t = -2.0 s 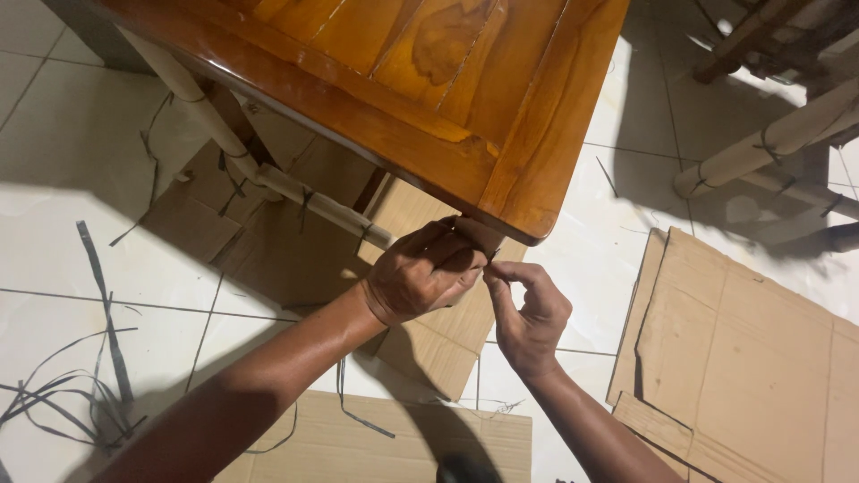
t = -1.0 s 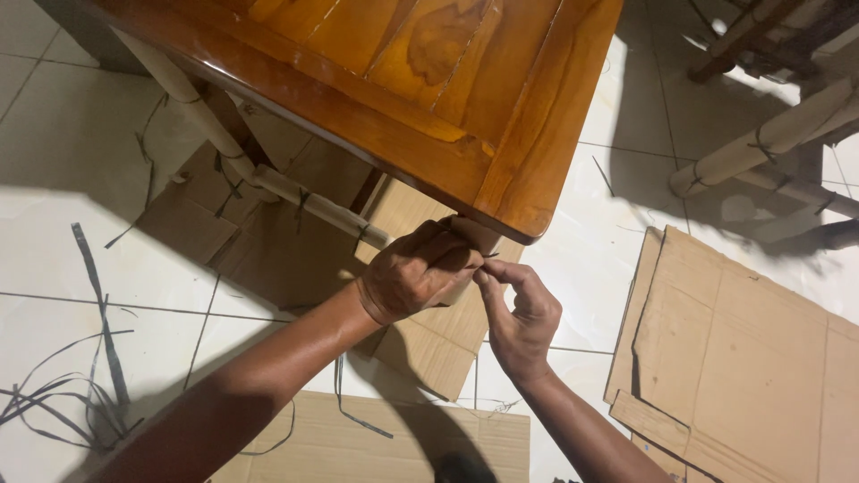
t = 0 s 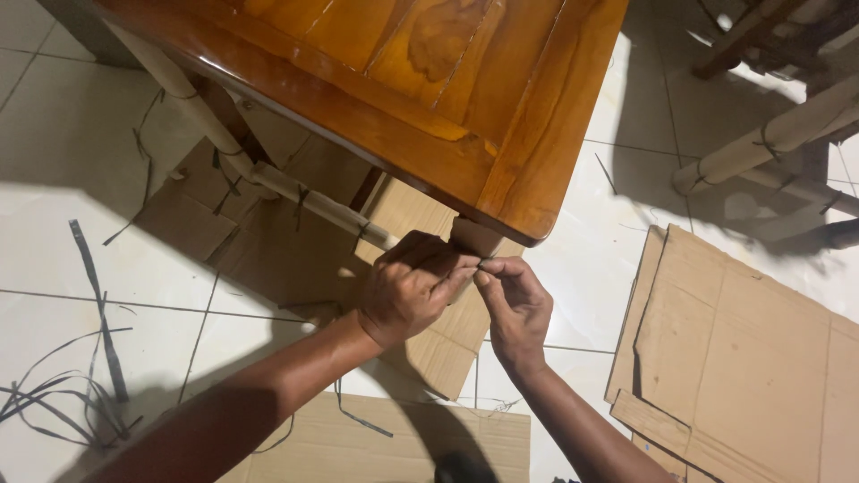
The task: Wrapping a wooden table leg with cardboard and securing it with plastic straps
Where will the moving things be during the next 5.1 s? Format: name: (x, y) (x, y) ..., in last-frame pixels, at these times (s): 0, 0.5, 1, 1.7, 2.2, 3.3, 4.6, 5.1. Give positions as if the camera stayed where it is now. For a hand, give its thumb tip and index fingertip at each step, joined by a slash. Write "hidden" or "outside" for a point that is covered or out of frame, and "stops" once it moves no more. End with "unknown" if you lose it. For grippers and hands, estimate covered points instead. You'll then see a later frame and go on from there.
black plastic strap: (342, 408) (342, 408) (342, 408) (342, 408) (342, 408) (342, 408) (343, 402) (368, 348)
left hand: (459, 278)/(454, 278) (463, 263)/(473, 252) (473, 249)/(470, 257) (478, 245)/(469, 255) (467, 249)/(483, 254) (449, 257)/(442, 241) (355, 333)/(363, 315) (373, 348)/(385, 342)
right hand: (474, 275)/(479, 266) (474, 273)/(478, 263) (479, 272)/(482, 268) (483, 278)/(484, 278) (484, 278)/(484, 282) (470, 274)/(498, 241) (455, 306)/(471, 292) (420, 330)/(417, 341)

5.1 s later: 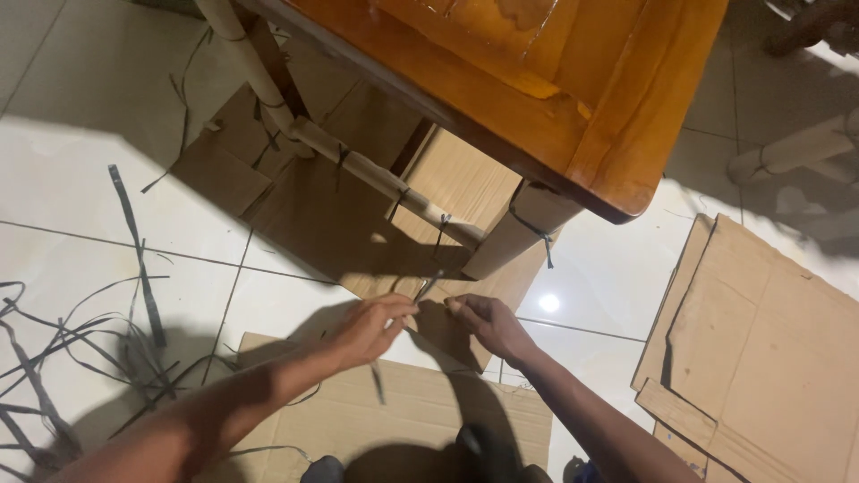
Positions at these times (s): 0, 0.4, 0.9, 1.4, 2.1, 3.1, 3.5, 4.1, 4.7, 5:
black plastic strap: (399, 319) (437, 336) (466, 316) (457, 318) (452, 322) (465, 344) (473, 345) (468, 345) (465, 340) (484, 297)
left hand: (403, 320)/(415, 315) (433, 342)/(446, 335) (449, 334)/(447, 326) (453, 297)/(456, 290) (455, 300)/(451, 278) (450, 296)/(445, 299) (451, 301)/(448, 302) (449, 305)/(446, 301) (447, 298)/(447, 297) (427, 272)/(428, 291)
right hand: (453, 306)/(448, 317) (469, 295)/(461, 299) (469, 296)/(467, 293) (449, 320)/(452, 323) (447, 336)/(450, 339) (454, 308)/(453, 300) (463, 305)/(456, 309) (460, 307)/(455, 310) (467, 301)/(461, 306) (535, 282)/(535, 285)

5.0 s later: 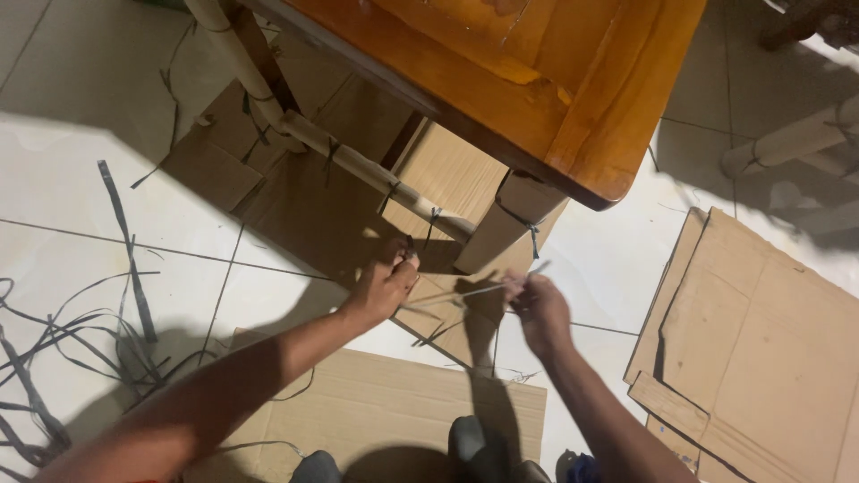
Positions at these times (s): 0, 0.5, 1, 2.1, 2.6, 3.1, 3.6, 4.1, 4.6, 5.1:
black plastic strap: (476, 291) (571, 302) (563, 313) (468, 221) (463, 269) (467, 270) (472, 275) (470, 273) (471, 260) (469, 268)
thin black plastic strip: (419, 311) (367, 316) (339, 334) stops
left hand: (419, 267)/(421, 286) (328, 303)/(337, 294) (401, 279)/(403, 271) (415, 238)/(406, 235) (457, 288)/(458, 287) (467, 285)/(469, 288) (464, 292)/(468, 288) (455, 287)/(459, 286) (461, 276)/(462, 272) (465, 278)/(465, 283)
right hand: (528, 277)/(528, 280) (645, 248)/(646, 252) (570, 233)/(569, 222) (528, 242)/(525, 249) (475, 283)/(470, 292) (464, 310)/(463, 305) (488, 273)/(482, 282) (474, 269)/(470, 274) (483, 270)/(473, 268) (481, 281)/(470, 276)

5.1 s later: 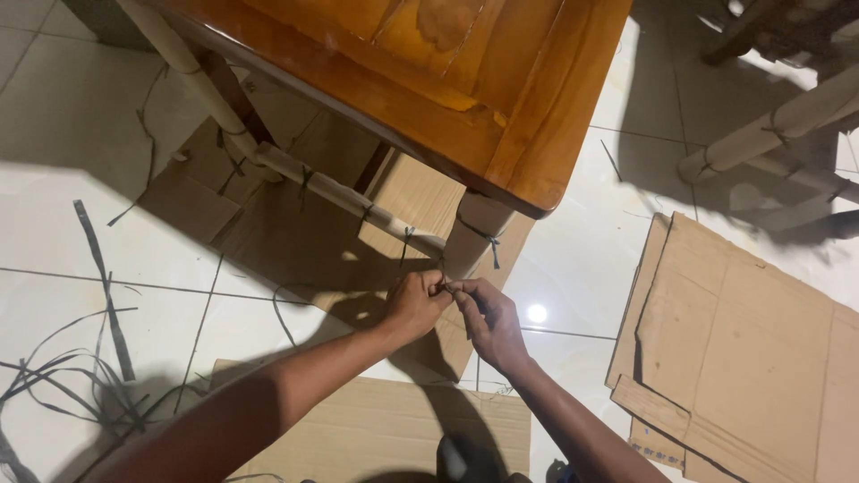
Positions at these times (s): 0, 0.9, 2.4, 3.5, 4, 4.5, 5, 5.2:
black plastic strap: (448, 283) (460, 279) (457, 279) (466, 275) stops
left hand: (446, 294)/(447, 299) (450, 279)/(455, 280) (454, 288)/(459, 275) (408, 278)/(423, 269) (424, 291)/(437, 274) (438, 289)/(430, 296) (432, 292)/(434, 295) (443, 301)/(440, 305)
right hand: (459, 295)/(449, 291) (462, 292)/(463, 288) (468, 298)/(460, 285) (493, 281)/(491, 282) (487, 300)/(477, 286) (490, 290)/(483, 296) (492, 281)/(478, 281) (480, 287)/(467, 285)

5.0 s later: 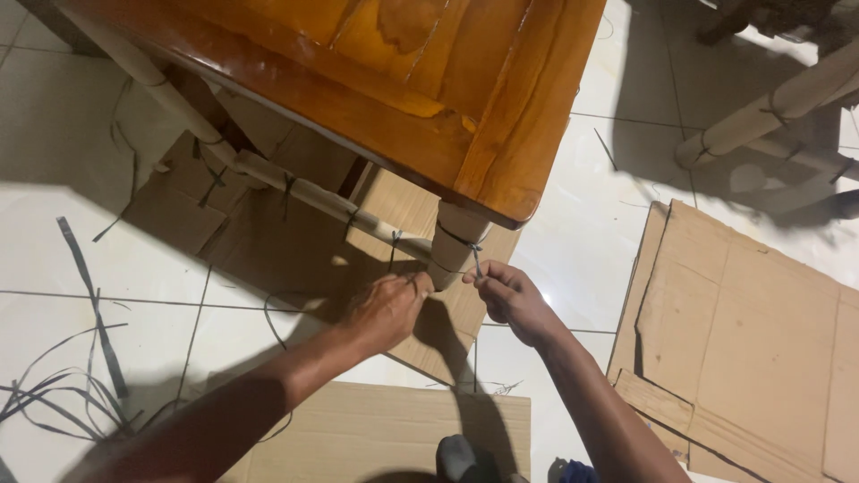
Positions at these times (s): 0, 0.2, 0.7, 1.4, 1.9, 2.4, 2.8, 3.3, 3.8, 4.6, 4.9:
left hand: (419, 293)/(422, 296) (430, 303)/(428, 306) (437, 289)/(439, 284) (445, 279)/(449, 277) (442, 281)/(443, 278) (445, 281)/(448, 274) (445, 284)/(441, 286) (441, 281)/(438, 288) (436, 274)/(435, 285) (435, 272)/(432, 280) (455, 289)/(457, 291)
right hand: (479, 281)/(465, 281) (467, 287)/(454, 285) (452, 294)/(450, 288) (459, 286)/(457, 286) (459, 282)/(469, 282) (457, 286)/(459, 281) (452, 291)/(449, 289) (451, 289)/(448, 288) (471, 286)/(474, 283) (459, 307)/(464, 312) (447, 313)/(452, 318)

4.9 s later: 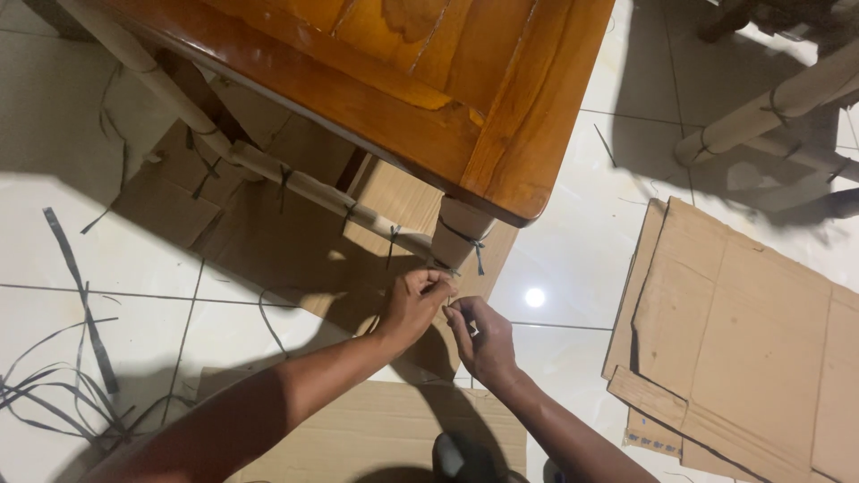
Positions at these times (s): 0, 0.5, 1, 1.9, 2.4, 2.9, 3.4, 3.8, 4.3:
thin black plastic strip: (275, 335) (275, 335) (275, 335) (275, 335) (382, 348) (414, 312) (463, 351) (508, 325) (507, 307)
left hand: (455, 286)/(457, 288) (454, 282)/(454, 294) (433, 288)/(435, 293) (333, 352)/(339, 344) (390, 322)/(388, 322) (411, 286)/(415, 289) (461, 304)/(454, 307) (438, 284)/(423, 293) (446, 286)/(438, 273)
right hand: (448, 310)/(452, 316) (443, 311)/(447, 318) (424, 334)/(428, 337) (415, 374)/(416, 373) (423, 346)/(420, 345) (442, 318)/(429, 325) (476, 313)/(470, 320) (511, 285)/(514, 280) (473, 253)/(465, 244)

